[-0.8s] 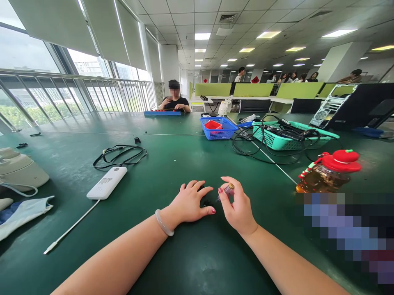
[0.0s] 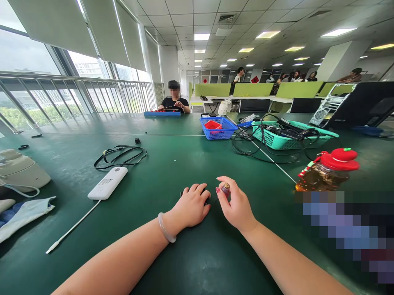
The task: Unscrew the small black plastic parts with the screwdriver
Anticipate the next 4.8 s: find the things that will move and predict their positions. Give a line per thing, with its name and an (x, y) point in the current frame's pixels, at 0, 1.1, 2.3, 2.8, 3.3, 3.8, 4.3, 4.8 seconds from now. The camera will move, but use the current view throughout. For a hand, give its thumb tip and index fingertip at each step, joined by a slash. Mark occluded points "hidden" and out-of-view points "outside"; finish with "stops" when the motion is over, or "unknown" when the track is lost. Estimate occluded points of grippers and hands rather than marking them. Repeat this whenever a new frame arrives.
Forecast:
black plastic housing: hidden (117, 224) (104, 221) (104, 221) (104, 221) (104, 221) (103, 221) (100, 222)
small black plastic insert with metal contacts: hidden hidden (107, 240) (87, 210) (89, 212) (92, 214) hidden hidden
left hand: (210, 206)/(209, 198) (124, 226)/(125, 221) (112, 245)/(117, 236) (89, 213)/(92, 201) unknown

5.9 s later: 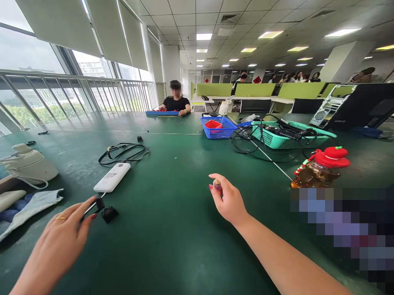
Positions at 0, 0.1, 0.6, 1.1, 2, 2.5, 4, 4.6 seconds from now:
clear-handled screwdriver: (217, 184) (218, 185) (217, 185) (218, 185) (218, 185) (218, 184) (207, 204) (202, 213)
black plastic housing: (110, 214) (111, 214) (115, 209) (114, 210) (131, 203) (202, 185) stops
right hand: (212, 186)/(209, 177) (212, 186)/(209, 178) (213, 186)/(209, 178) (213, 186)/(209, 178) (212, 186)/(209, 178) (213, 185)/(210, 177) (205, 201)/(200, 201) (204, 209)/(199, 212)

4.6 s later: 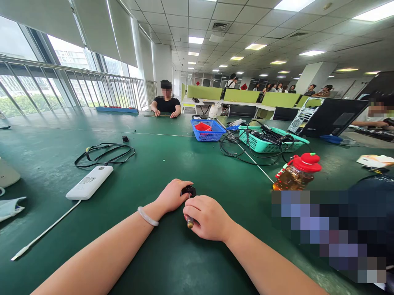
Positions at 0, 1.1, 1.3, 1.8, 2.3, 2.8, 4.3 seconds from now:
clear-handled screwdriver: (190, 220) (197, 204) (199, 199) (198, 199) (198, 202) (197, 207) (199, 202)
right hand: (192, 216)/(187, 219) (194, 202)/(187, 202) (196, 198)/(191, 198) (194, 198)/(191, 197) (191, 199)/(191, 200) (188, 205)/(191, 206) (192, 198)/(190, 200)

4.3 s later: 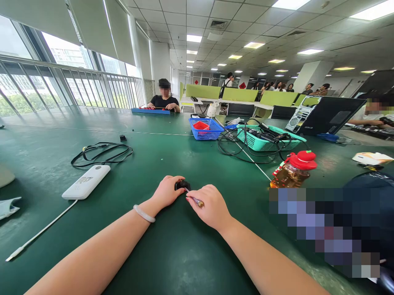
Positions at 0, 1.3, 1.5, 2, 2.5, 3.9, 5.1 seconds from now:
clear-handled screwdriver: (196, 200) (197, 198) (198, 195) (199, 194) (199, 194) (203, 187) (206, 185)
right hand: (189, 196)/(187, 198) (191, 195)/(189, 198) (193, 192)/(190, 195) (193, 192)/(191, 195) (194, 192)/(191, 195) (199, 184)/(197, 188) (201, 181)/(200, 185)

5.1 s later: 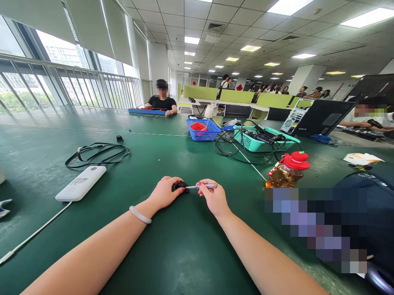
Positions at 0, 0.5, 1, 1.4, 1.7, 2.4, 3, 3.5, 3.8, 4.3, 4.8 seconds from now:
right hand: (198, 182)/(197, 185) (199, 181)/(198, 185) (203, 180)/(201, 182) (203, 181)/(205, 181) (205, 178)/(207, 179) (209, 174)/(209, 179) (207, 176)/(207, 180) (205, 176)/(206, 179) (203, 177)/(207, 179) stops

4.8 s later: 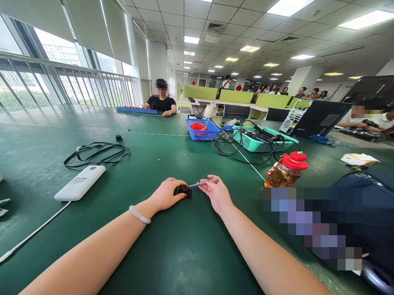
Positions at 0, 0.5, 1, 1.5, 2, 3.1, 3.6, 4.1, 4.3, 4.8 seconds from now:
clear-handled screwdriver: (203, 183) (203, 183) (204, 182) (206, 185) (198, 190) (191, 195) (195, 189) (193, 191) (191, 194) (205, 181)
right hand: (205, 179)/(209, 177) (205, 178)/(210, 178) (205, 178)/(210, 177) (209, 176)/(212, 174) (197, 191)/(194, 182) (192, 197)/(184, 192) (192, 189)/(190, 189) (192, 193)/(188, 185) (192, 195)/(185, 187) (205, 180)/(206, 175)

